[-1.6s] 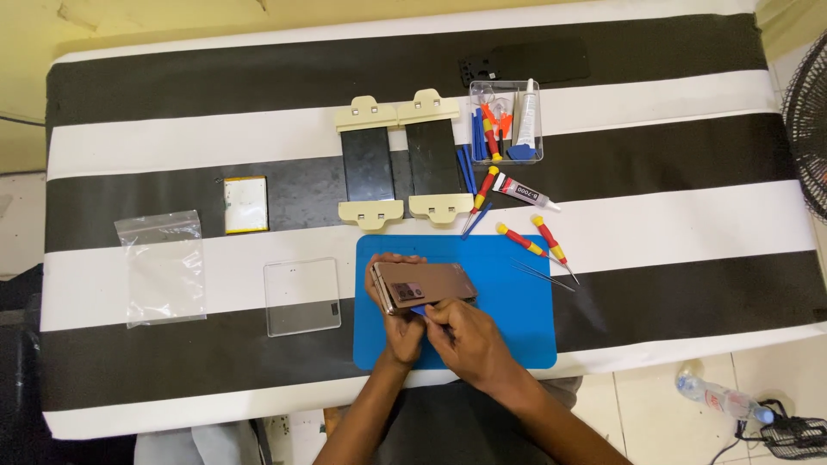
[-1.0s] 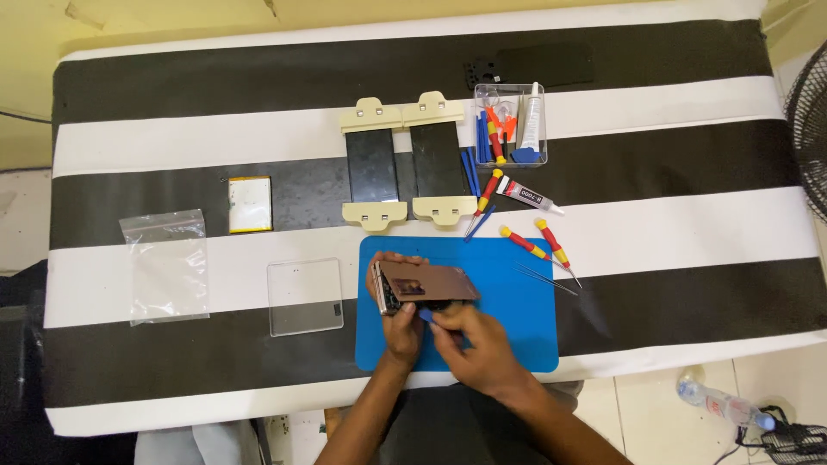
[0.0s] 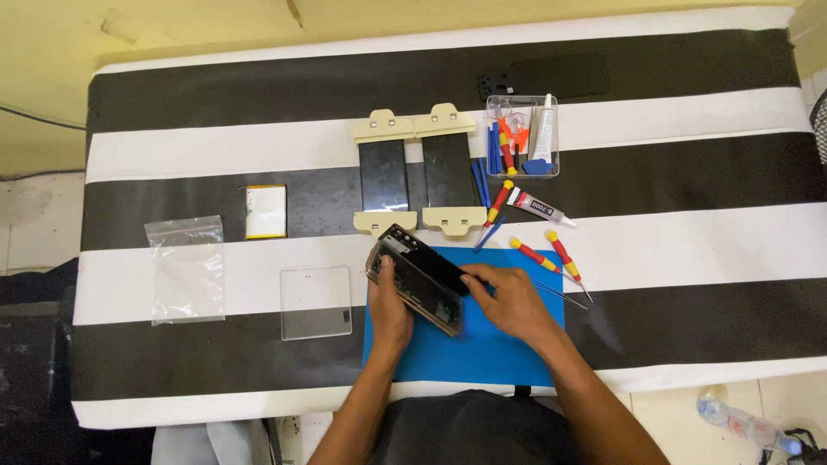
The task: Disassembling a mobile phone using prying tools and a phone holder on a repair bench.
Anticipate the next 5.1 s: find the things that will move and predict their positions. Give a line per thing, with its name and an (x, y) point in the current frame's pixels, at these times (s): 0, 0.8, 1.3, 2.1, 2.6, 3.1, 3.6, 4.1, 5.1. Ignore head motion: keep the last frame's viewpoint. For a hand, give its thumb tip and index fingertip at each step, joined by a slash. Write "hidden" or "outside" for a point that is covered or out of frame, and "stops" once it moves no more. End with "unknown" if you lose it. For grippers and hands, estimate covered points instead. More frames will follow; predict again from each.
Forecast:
opened phone body: (413, 294) (418, 295) (415, 303) (415, 307) (417, 313) stops
bronze phone back cover with black inside: (425, 260) (458, 282) (459, 289) (473, 279) (477, 267) (423, 290) (437, 304) (355, 278) (434, 276)
metal tweezers: (563, 297) (563, 297) (563, 297) (563, 297) (563, 297) (563, 297) (563, 297) (561, 295) (456, 309)
left hand: (385, 249)/(375, 243) (392, 242)/(401, 252) (399, 250)/(401, 258) (408, 274)/(396, 253) (410, 276)/(396, 256) (417, 281)/(414, 259) (421, 295)/(411, 265) (335, 294)/(300, 272) (422, 299)/(410, 286)
right hand: (469, 277)/(453, 266) (487, 313)/(477, 304) (491, 320)/(481, 314) (505, 309)/(496, 305) (511, 302)/(502, 298) (465, 319)/(452, 313) (485, 301)/(475, 283) (569, 309)/(580, 294) (463, 315)/(457, 305)

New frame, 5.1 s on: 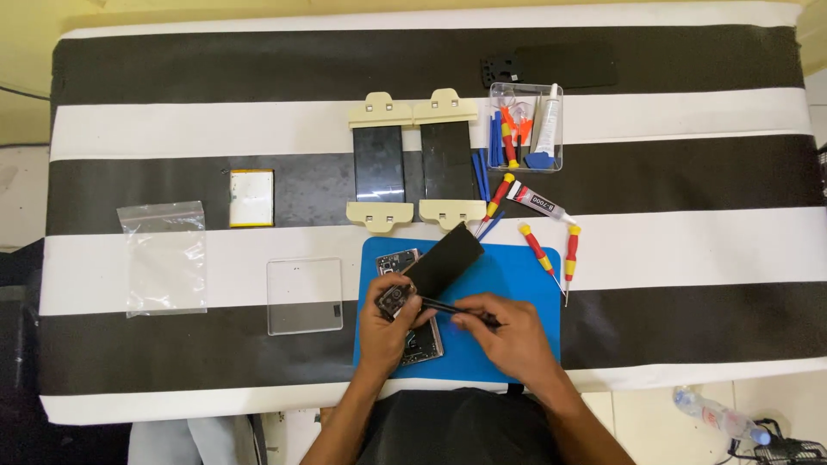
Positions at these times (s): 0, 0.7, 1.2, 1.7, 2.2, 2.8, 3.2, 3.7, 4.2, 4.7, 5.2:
bronze phone back cover with black inside: (430, 273) (432, 285) (434, 288) (435, 288) (431, 295) (446, 295) stops
metal tweezers: (455, 310) (462, 275) (462, 278) (470, 284) (474, 289) (471, 317) (470, 322) (472, 328) (471, 331) stops
left hand: (417, 297)/(405, 282) (417, 290)/(412, 272) (417, 295)/(412, 275) (415, 298)/(409, 276) (411, 305)/(406, 281) (425, 304)/(423, 284) (426, 304)/(427, 286) stops
right hand: (460, 315)/(454, 305) (448, 270)/(447, 262) (451, 270)/(446, 268) (454, 278)/(454, 271) (462, 279)/(461, 277) (455, 299)/(465, 318) (458, 305)/(464, 322) (458, 309)/(464, 328) (458, 314)/(460, 328) (453, 314)/(458, 329) (453, 319)/(460, 333)

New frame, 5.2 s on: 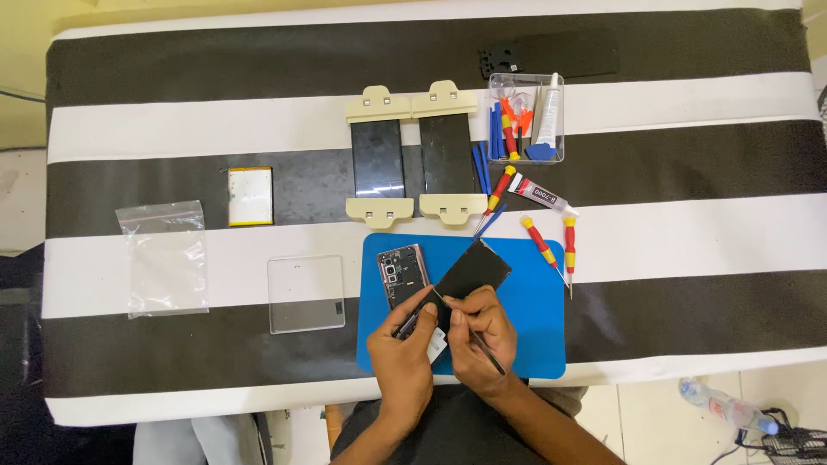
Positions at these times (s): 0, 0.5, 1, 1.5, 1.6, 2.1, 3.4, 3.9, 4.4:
bronze phone back cover with black inside: (450, 294) (451, 296) (452, 297) (438, 292) (432, 290) (437, 284) (437, 301) (416, 292) (447, 319)
metal tweezers: (470, 332) (471, 334) (475, 334) (560, 319) (580, 304) (495, 252) stops
left hand: (433, 306)/(431, 287) (433, 306)/(432, 289) (433, 307)/(432, 289) (416, 305)/(413, 287) (410, 305)/(408, 286) (425, 309)/(419, 286) (440, 376)/(445, 367) (417, 349)/(421, 343) (389, 325)/(377, 262)
right hand: (456, 317)/(463, 331) (458, 315)/(466, 331) (460, 317)/(463, 328) (538, 287)/(548, 292) (527, 281)/(532, 274) (434, 295)/(435, 287) (515, 284)/(516, 277) (508, 284)/(508, 254) (465, 324)/(467, 318)

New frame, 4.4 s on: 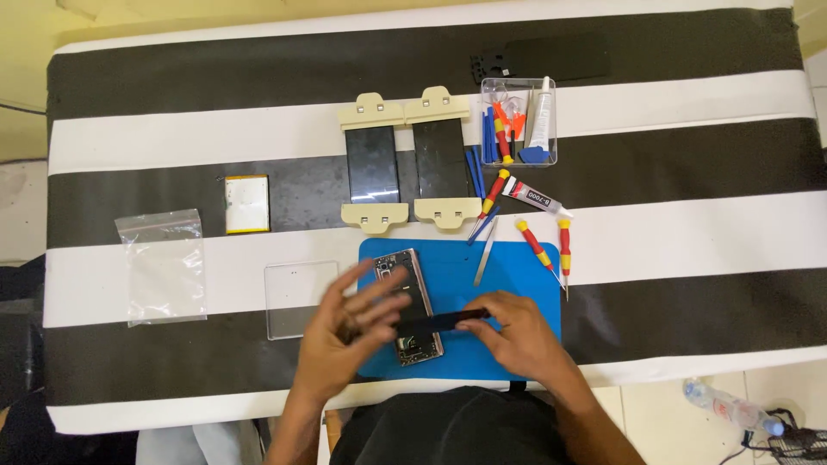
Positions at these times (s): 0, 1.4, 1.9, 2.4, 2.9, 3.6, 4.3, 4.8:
bronze phone back cover with black inside: (442, 320) (394, 298) (403, 304) (409, 303) (413, 303) (424, 322) (435, 321) (434, 323)
left hand: (383, 327)/(370, 265) (416, 287)/(405, 275) (413, 282)/(414, 280) (414, 286)/(422, 276) (419, 287)/(427, 278) (430, 307)/(435, 288) (442, 336)/(429, 290) (441, 337)/(431, 297)
right hand: (460, 326)/(462, 320) (536, 264)/(545, 256) (534, 260)/(548, 247) (478, 244)/(496, 224) (498, 245)/(509, 225) (553, 258)/(557, 253) (453, 301)/(450, 302) (454, 290)/(459, 306)

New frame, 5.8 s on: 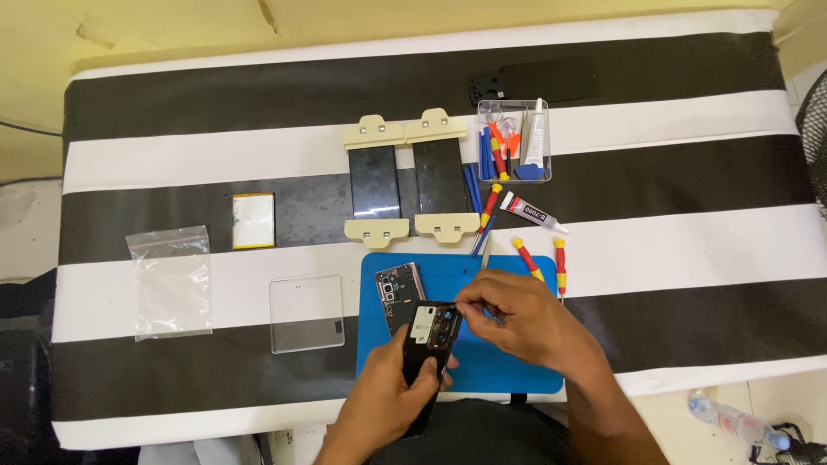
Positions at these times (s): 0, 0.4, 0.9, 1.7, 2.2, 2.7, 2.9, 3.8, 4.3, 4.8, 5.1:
bronze phone back cover with black inside: (424, 362) (423, 364) (423, 361) (418, 363) (414, 360) (411, 364) (402, 358) (422, 360) (422, 353) (425, 319) (435, 327)
left hand: (436, 360)/(443, 349) (436, 366)/(441, 358) (436, 356)/(444, 344) (430, 369)/(432, 361) (424, 359)/(431, 357) (422, 350)/(432, 347) (414, 342)/(425, 335) (432, 352)/(438, 345) (427, 322)/(444, 327) (355, 293)/(432, 266) (364, 304)/(433, 269)
right hand: (462, 311)/(460, 311) (460, 318)/(464, 318) (470, 301)/(463, 295) (460, 328)/(458, 321) (447, 319)/(448, 310) (485, 286)/(484, 284) (527, 280)/(522, 301) (449, 293)/(442, 291) (467, 272)/(467, 274) (449, 305)/(446, 294) (419, 311)/(419, 305)

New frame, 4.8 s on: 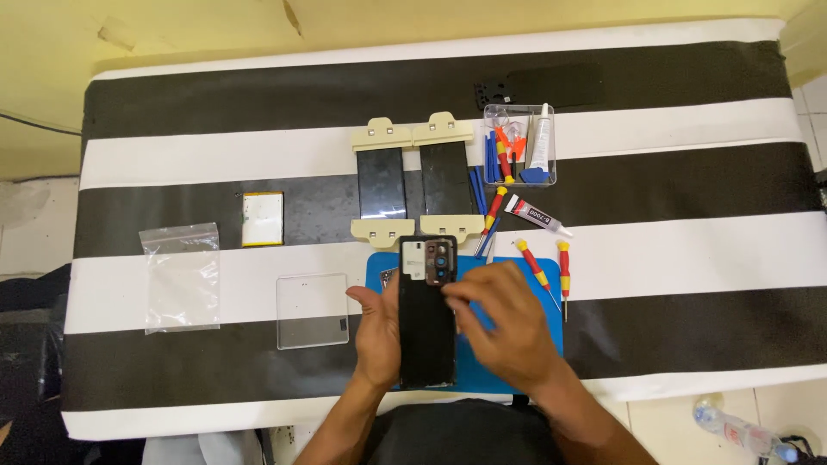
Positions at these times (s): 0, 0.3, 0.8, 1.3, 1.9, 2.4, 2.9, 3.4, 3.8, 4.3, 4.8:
bronze phone back cover with black inside: (428, 313) (437, 322) (437, 325) (439, 320) (442, 326) (440, 323) (438, 325) (439, 327) (440, 328) (437, 319) (433, 315)
left hand: (359, 286)/(436, 262) (369, 296)/(436, 264) (374, 310)/(441, 265) (377, 312)/(444, 262) (383, 319)/(448, 268) (381, 316)/(443, 269) (388, 313)/(445, 272) (387, 323)/(447, 278) (386, 329)/(447, 273) (382, 365)/(417, 265) (436, 335)/(452, 286)
right hand: (451, 298)/(449, 287) (422, 304)/(423, 298) (424, 312)/(420, 305) (427, 305)/(427, 298) (425, 311)/(424, 305) (424, 313)/(423, 307) (427, 319)/(425, 316) (423, 315)/(421, 310) (425, 317)/(426, 310) (423, 326)/(427, 319) (425, 340)/(433, 335)

